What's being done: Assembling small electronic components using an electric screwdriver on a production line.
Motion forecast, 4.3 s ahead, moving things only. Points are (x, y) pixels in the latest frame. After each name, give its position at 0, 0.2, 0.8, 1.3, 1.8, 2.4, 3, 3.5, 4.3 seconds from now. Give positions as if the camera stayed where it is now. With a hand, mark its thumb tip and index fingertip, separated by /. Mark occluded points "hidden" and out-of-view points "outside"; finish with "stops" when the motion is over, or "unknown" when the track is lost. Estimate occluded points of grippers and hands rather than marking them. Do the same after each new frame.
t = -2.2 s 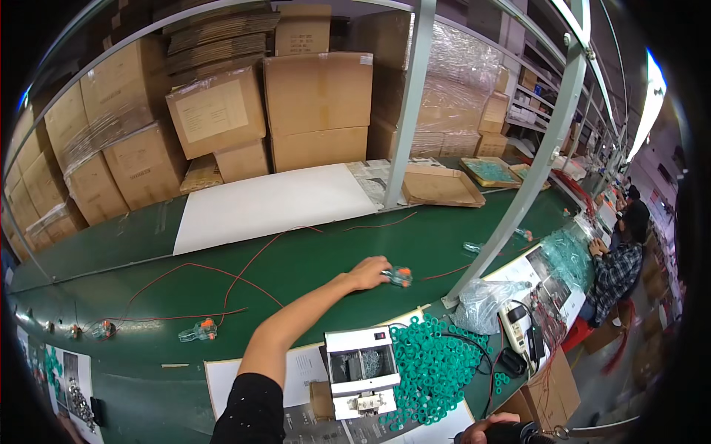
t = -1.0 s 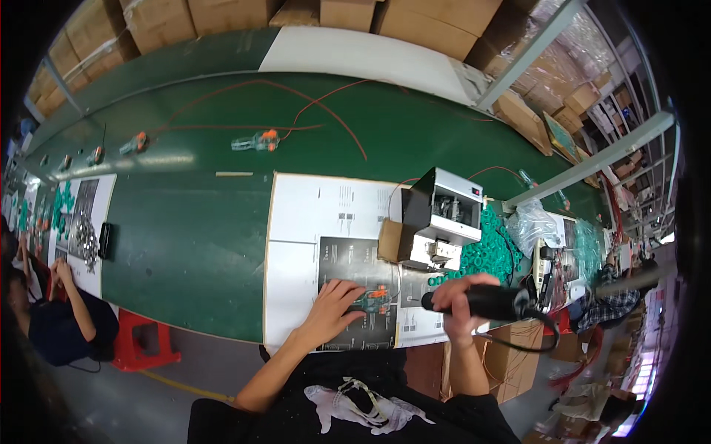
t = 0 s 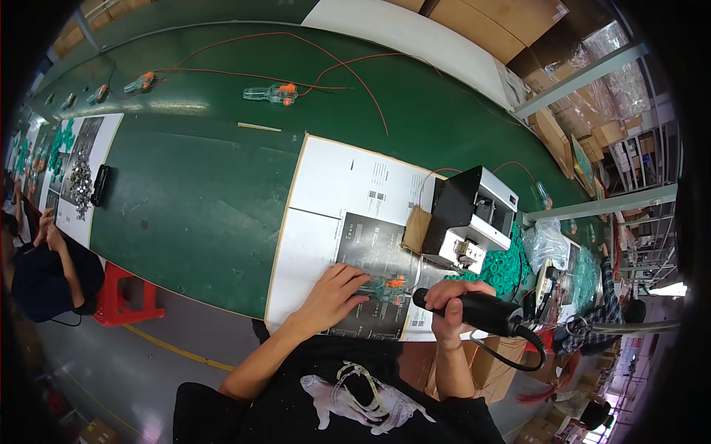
black electric screwdriver: hidden hidden (458, 311) (542, 300) (511, 302) (455, 309) (489, 296) (518, 279) (442, 299)
clear teal and orange component with red wire: (384, 289) (384, 289) (383, 289) (397, 290) (402, 289) (392, 290) (398, 289) (400, 289) (381, 288)

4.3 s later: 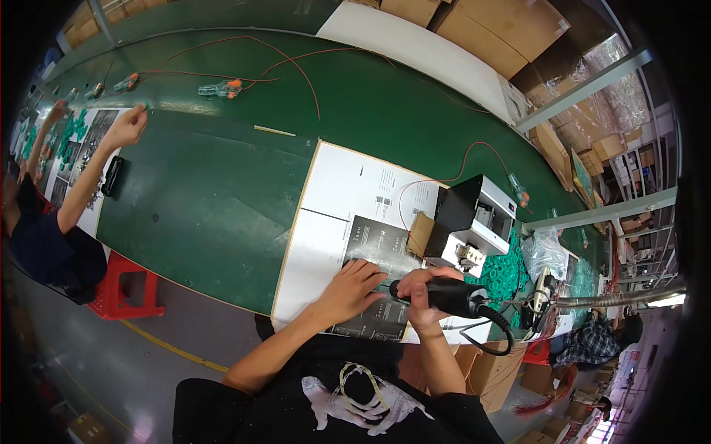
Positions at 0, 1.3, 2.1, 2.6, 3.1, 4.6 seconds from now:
black electric screwdriver: (444, 295) (520, 268) (526, 337) (523, 326) (471, 305) (507, 296)
clear teal and orange component with red wire: (386, 287) (358, 130) (340, 112) stops
clear teal and orange component with red wire: (519, 190) (519, 190) (505, 176) (382, 253) (392, 292) (400, 290)
left hand: (383, 297)/(385, 278) (338, 145)/(332, 131) (486, 179)/(489, 171) (346, 263)/(350, 243) (370, 298)/(376, 278) (375, 297)/(377, 276)
right hand: (411, 287)/(436, 269) (502, 253)/(513, 251) (507, 331)/(524, 318) (508, 323)/(522, 302) (443, 298)/(462, 278) (490, 276)/(503, 266)

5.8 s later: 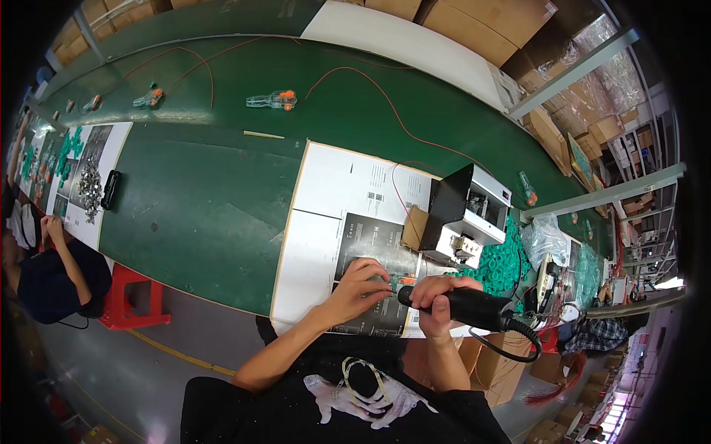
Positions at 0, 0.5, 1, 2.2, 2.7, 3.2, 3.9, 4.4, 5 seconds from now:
black electric screwdriver: (462, 304) (460, 296) (445, 304) (443, 293) (422, 295) (411, 297) (523, 296) (523, 333) (508, 295)
clear teal and orange component with red wire: (397, 285) (390, 286) (384, 284) (374, 286) (367, 284) (370, 283) (329, 106) stops
clear teal and orange component with red wire: (528, 188) (528, 188) (528, 188) (528, 188) (528, 188) (528, 188) (528, 188) (490, 167) (384, 280)
left hand: (388, 298)/(389, 289) (381, 297)/(380, 273) (372, 294)/(370, 274) (374, 293)/(373, 272) (373, 293)/(371, 273) (369, 291)/(369, 273) (389, 125)/(389, 115) (473, 168)/(481, 160) (359, 289)/(364, 269)
right hand: (439, 303)/(457, 278) (431, 289)/(454, 273) (406, 292)/(429, 283) (410, 289)/(437, 267) (383, 285)/(405, 271) (383, 281)/(400, 272) (492, 275)/(510, 270) (500, 322)/(514, 306) (480, 285)/(498, 269)

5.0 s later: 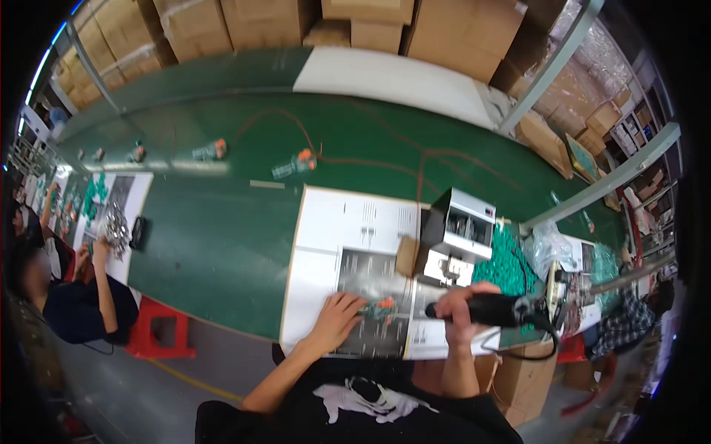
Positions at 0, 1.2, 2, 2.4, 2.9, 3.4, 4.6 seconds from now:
black electric screwdriver: (487, 310) (430, 320) (494, 280) (447, 317) (446, 314) (437, 316) (451, 314)
clear teal and orange component with red wire: (377, 307) (375, 312) (390, 313) (385, 312) stops
left hand: (359, 318)/(363, 299) (357, 323)/(355, 306) (375, 316)/(377, 298) stops
right hand: (455, 303)/(476, 286) (393, 312)/(409, 303) (473, 268)/(485, 261) (415, 308)/(439, 295) (418, 304)/(438, 290) (403, 307)/(422, 296) (422, 303)/(440, 288)

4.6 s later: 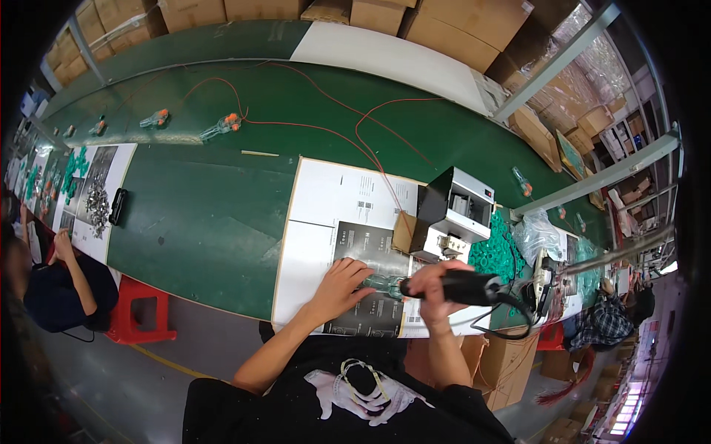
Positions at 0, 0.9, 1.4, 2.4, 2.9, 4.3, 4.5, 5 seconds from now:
black electric screwdriver: (458, 287) (415, 287) (444, 267) (504, 310) (531, 294) (455, 297) (445, 294) (433, 295)
clear teal and orange component with red wire: (386, 286) (372, 286) (376, 279) (289, 122) stops
clear teal and orange component with red wire: (522, 181) (522, 181) (522, 181) (522, 181) (562, 167) (391, 289) (388, 286) (381, 287)
left hand: (371, 292)/(372, 273) (370, 293)/(370, 276) (360, 286)/(362, 270) (429, 160)/(433, 157) (478, 172)/(483, 164) (365, 299)/(367, 278) (365, 298)/(367, 278) (359, 297)/(357, 277)
right hand: (429, 275)/(447, 261) (374, 280)/(390, 268) (416, 257)/(432, 247) (474, 298)/(497, 290) (506, 278)/(522, 272) (421, 289)/(442, 275) (410, 286)/(432, 273) (396, 287)/(414, 276)

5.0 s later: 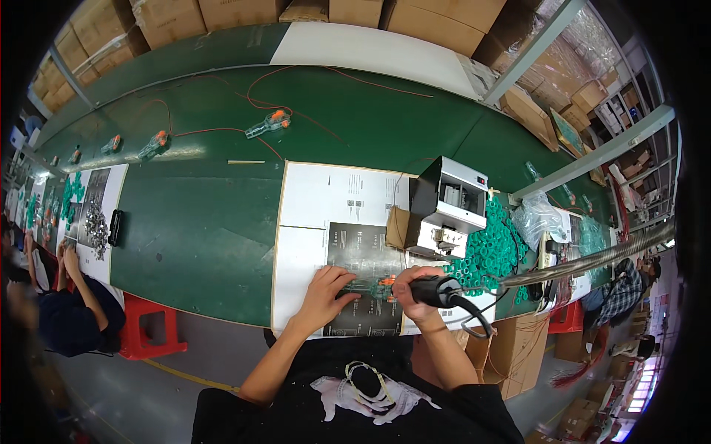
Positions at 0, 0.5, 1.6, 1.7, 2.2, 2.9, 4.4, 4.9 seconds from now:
black electric screwdriver: (431, 291) (513, 241) (447, 284) (447, 289) (440, 297) (453, 285) (498, 235) (423, 284)
clear teal and orange component with red wire: (371, 289) (386, 288) (376, 288) (378, 287) (381, 287) (382, 287) (380, 289) (364, 289)
left hand: (357, 297)/(354, 277) (370, 295)/(367, 275) (373, 298)/(369, 276) (379, 304)/(381, 283) (378, 305)/(379, 298) (378, 299)/(379, 278) (370, 295)/(365, 276) (371, 297)/(367, 277)
right hand: (392, 285)/(410, 273) (493, 223)/(504, 219) (419, 282)/(435, 258) (423, 291)/(435, 262) (418, 304)/(429, 272) (428, 283)/(446, 259) (475, 224)/(484, 219) (386, 280)/(407, 260)

